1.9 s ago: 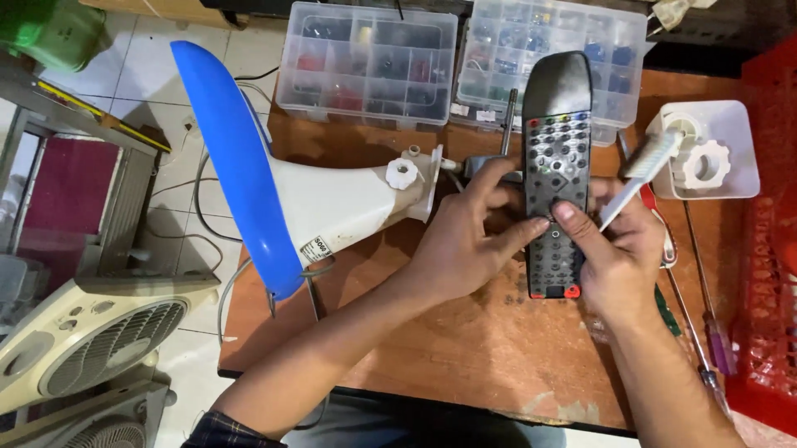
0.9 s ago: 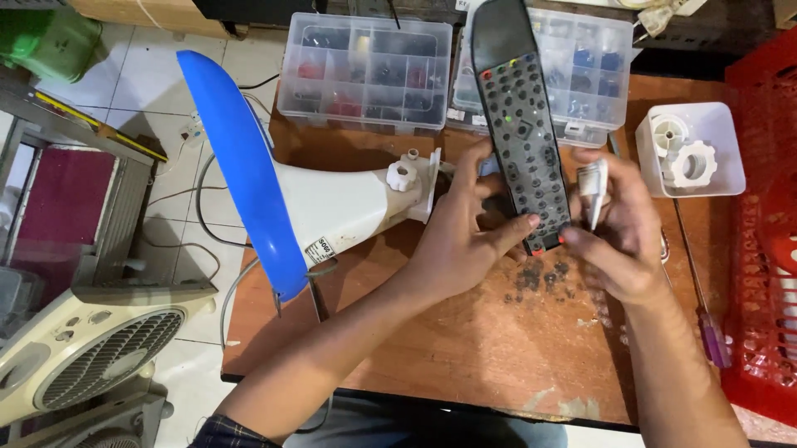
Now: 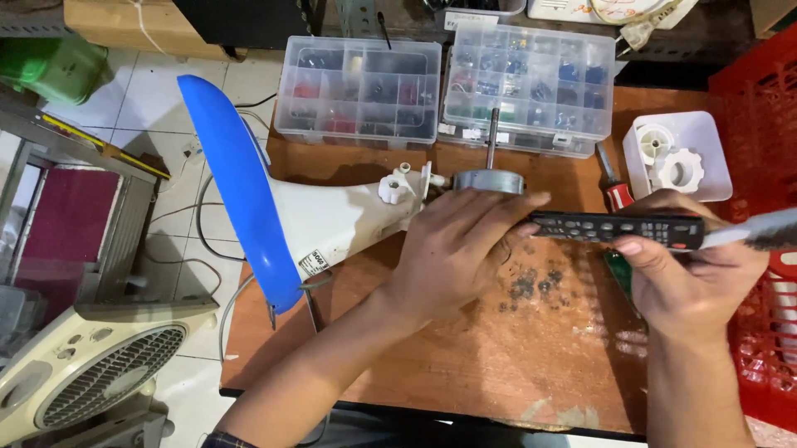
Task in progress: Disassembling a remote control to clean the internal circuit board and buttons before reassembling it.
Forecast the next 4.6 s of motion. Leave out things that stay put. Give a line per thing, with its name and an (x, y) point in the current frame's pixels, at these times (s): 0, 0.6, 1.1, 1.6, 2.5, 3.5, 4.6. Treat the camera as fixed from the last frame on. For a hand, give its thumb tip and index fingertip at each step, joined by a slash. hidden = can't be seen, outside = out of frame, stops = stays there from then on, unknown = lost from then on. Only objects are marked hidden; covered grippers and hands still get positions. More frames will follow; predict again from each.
black remote front shell with keypad: (598, 229) (548, 242) (523, 220) (526, 214) (518, 196) (510, 199) (512, 213)
white toothbrush: (725, 235) (640, 181) (622, 176) (642, 172) (581, 229) (581, 262) (571, 235)
left hand: (530, 227)/(541, 195) (541, 252)/(548, 197) (521, 227)/(518, 176) (518, 223)/(519, 171) (506, 206)/(498, 164) (501, 207)/(485, 171) (506, 233)/(493, 201)
right hand: (617, 243)/(635, 237) (621, 179)/(602, 208) (626, 175)/(630, 161) (649, 167)/(652, 153) (584, 233)/(580, 225) (592, 273)/(578, 272) (575, 225)/(568, 209)

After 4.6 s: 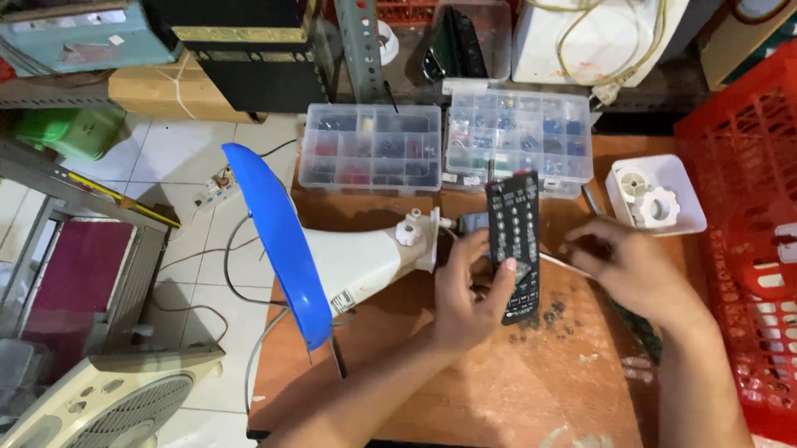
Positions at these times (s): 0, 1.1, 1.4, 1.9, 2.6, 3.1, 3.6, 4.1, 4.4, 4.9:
black remote front shell with keypad: (516, 249) (516, 257) (511, 253) (510, 238) (523, 234) (525, 237) (526, 237) (524, 249) (518, 277) (527, 276)
black remote back shell with green circuit board: (448, 47) outside (571, 40) (602, 174) (551, 238) (549, 224) (565, 245) (560, 254) (513, 278) (521, 281)
white toothbrush: (570, 266) (592, 268) stops
left hand: (512, 266)/(498, 239) (510, 278)/(495, 256) (508, 273)/(493, 253) (509, 263)/(490, 223) (511, 250)/(498, 217) (522, 252)/(499, 218) (524, 252)/(505, 222) (528, 259)/(466, 196) (503, 246)/(515, 199) (528, 257)/(512, 217)
right hand: (572, 257)/(564, 242) (516, 24)/outside (606, 83)/(620, 43) (604, 263)/(625, 242) (550, 308)/(559, 228) (565, 300)/(553, 252) (544, 298)/(566, 247) (543, 304)/(558, 248) (551, 315)/(524, 257) (551, 324)/(534, 270)

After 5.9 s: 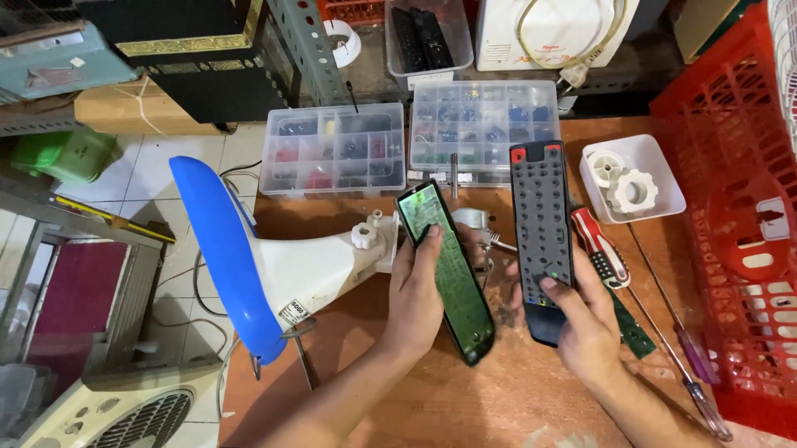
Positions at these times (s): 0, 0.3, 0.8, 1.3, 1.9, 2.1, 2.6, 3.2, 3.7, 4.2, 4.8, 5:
black remote front shell with keypad: (543, 239) (537, 241) (487, 272) (461, 275) (464, 280) (465, 279) (468, 285) (435, 266) (432, 251) (487, 211) (494, 236) (491, 246)
black remote back shell with green circuit board: (446, 271) (444, 275) (444, 271) (451, 280) (455, 285) (456, 284) (461, 290) (432, 270) (430, 254) (480, 215) (489, 239) (488, 249)
left hand: (436, 230)/(473, 235) (424, 224)/(457, 232) (447, 244)/(446, 208) (463, 270)/(457, 224) (452, 268)/(456, 233) (462, 268)/(456, 229) (453, 267)/(469, 233) (454, 252)/(451, 224) (453, 242)/(440, 204) (507, 273)/(492, 226) (488, 262)/(494, 250) (475, 249)/(484, 247)
right hand: (548, 283)/(535, 238) (546, 290)/(524, 247) (511, 318)/(507, 271) (505, 330)/(489, 272) (489, 326)/(479, 274) (491, 322)/(480, 272) (475, 337)/(483, 280) (483, 355)/(486, 283) (497, 325)/(486, 275) (500, 311)/(511, 252) (514, 295)/(512, 259) (508, 308)/(503, 277)

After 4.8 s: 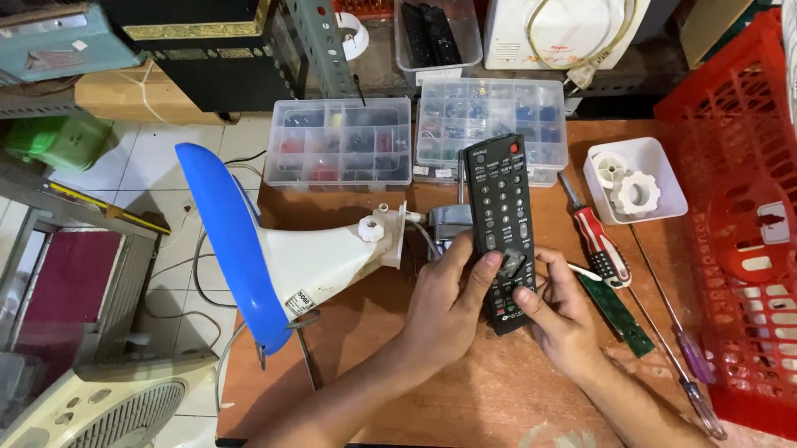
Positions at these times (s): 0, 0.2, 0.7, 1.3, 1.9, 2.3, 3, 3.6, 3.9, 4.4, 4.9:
black remote front shell with keypad: (501, 233) (497, 242) (489, 282) (472, 308) (478, 303) (481, 306) (471, 310) (466, 302) (466, 283) (495, 247) (507, 220)
black remote back shell with green circuit board: (496, 235) (494, 245) (488, 284) (471, 311) (477, 305) (481, 308) (471, 312) (465, 304) (465, 284) (494, 249) (506, 222)
left hand: (496, 257)/(500, 246) (483, 244)/(491, 242) (493, 257)/(500, 253) (460, 243)/(474, 244) (454, 246)/(483, 238) (457, 244)/(479, 246) (474, 252)/(477, 250) (474, 245)/(474, 232) (459, 239)/(457, 196) (503, 272)/(489, 208) (507, 276)/(468, 184)
right hand: (517, 292)/(516, 256) (511, 304)/(507, 273) (506, 311)/(506, 312) (490, 344)/(496, 337) (499, 339)/(502, 334) (503, 334)/(508, 337) (498, 335)/(509, 347) (499, 332)/(494, 333) (482, 327)/(471, 304) (528, 278)/(492, 267) (531, 326)/(515, 239)

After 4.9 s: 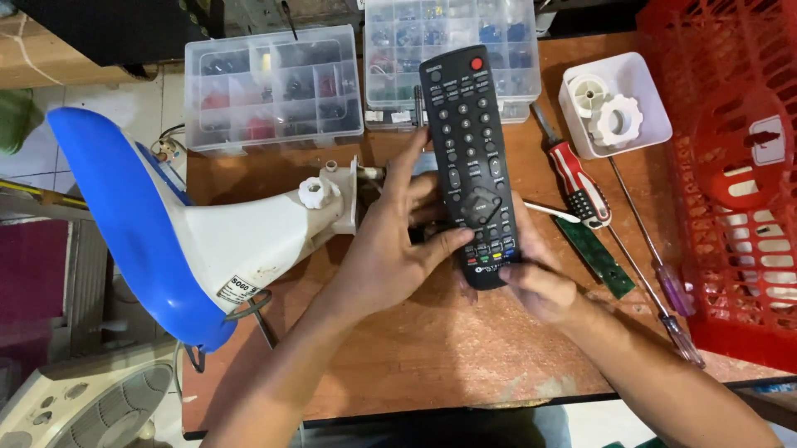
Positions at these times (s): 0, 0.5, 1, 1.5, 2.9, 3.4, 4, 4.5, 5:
black remote front shell with keypad: (472, 168) (469, 171) (474, 171) (428, 162) (420, 148) (458, 161) (485, 184) (485, 193) (460, 185)
black remote back shell with green circuit board: (471, 171) (468, 173) (472, 173) (426, 165) (419, 151) (455, 163) (480, 182) (480, 191) (457, 187)
white toothbrush: (543, 209) (543, 209) (543, 209) (543, 209) (501, 204) (510, 223) (585, 150) (604, 149) (549, 197)
left hand: (473, 235)/(423, 128) (477, 244)/(419, 131) (493, 244)/(449, 150) (434, 198)/(422, 140) (375, 194)/(405, 142) (401, 203)/(432, 152) (432, 215)/(473, 164) (436, 219)/(475, 187) (413, 199)/(452, 188)
right hand: (505, 283)/(483, 188) (484, 277)/(482, 187) (464, 279)/(469, 189) (631, 245)/(630, 229) (508, 222)/(495, 184) (518, 224)/(500, 227) (577, 156)/(581, 129) (592, 149)/(602, 128) (564, 200)/(548, 200)

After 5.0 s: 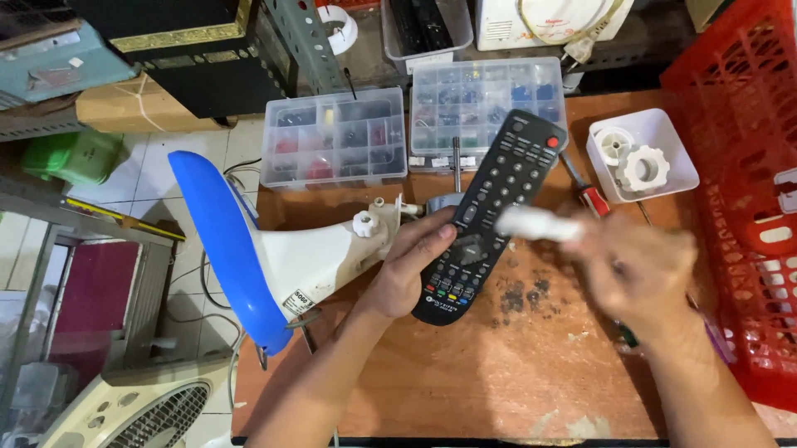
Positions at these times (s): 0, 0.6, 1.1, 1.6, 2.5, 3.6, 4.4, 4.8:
black remote front shell with keypad: (491, 217) (486, 217) (524, 215) (522, 222) hidden hidden (449, 221) (436, 221)
black remote back shell with green circuit board: (488, 218) (477, 216) (515, 210) (516, 217) (467, 227) (477, 227) (455, 223) (436, 223)
white toothbrush: (575, 231) (590, 226) (586, 213) (623, 193) (525, 279) (537, 257) (506, 307) (505, 289)
left hand: (450, 227)/(484, 219) (494, 272)/(496, 203) (516, 265)/(481, 205) (509, 267)/(490, 206) (441, 198)/(452, 187) (460, 217)/(491, 203) (463, 221)/(447, 183) (430, 195)/(438, 173)
right hand: (587, 233)/(574, 234) (592, 230)/(588, 211) (589, 220)/(586, 203) (618, 198)/(617, 179) (527, 282)/(525, 269) (539, 265)/(537, 255) (505, 309)/(504, 296) (512, 292)/(504, 278)

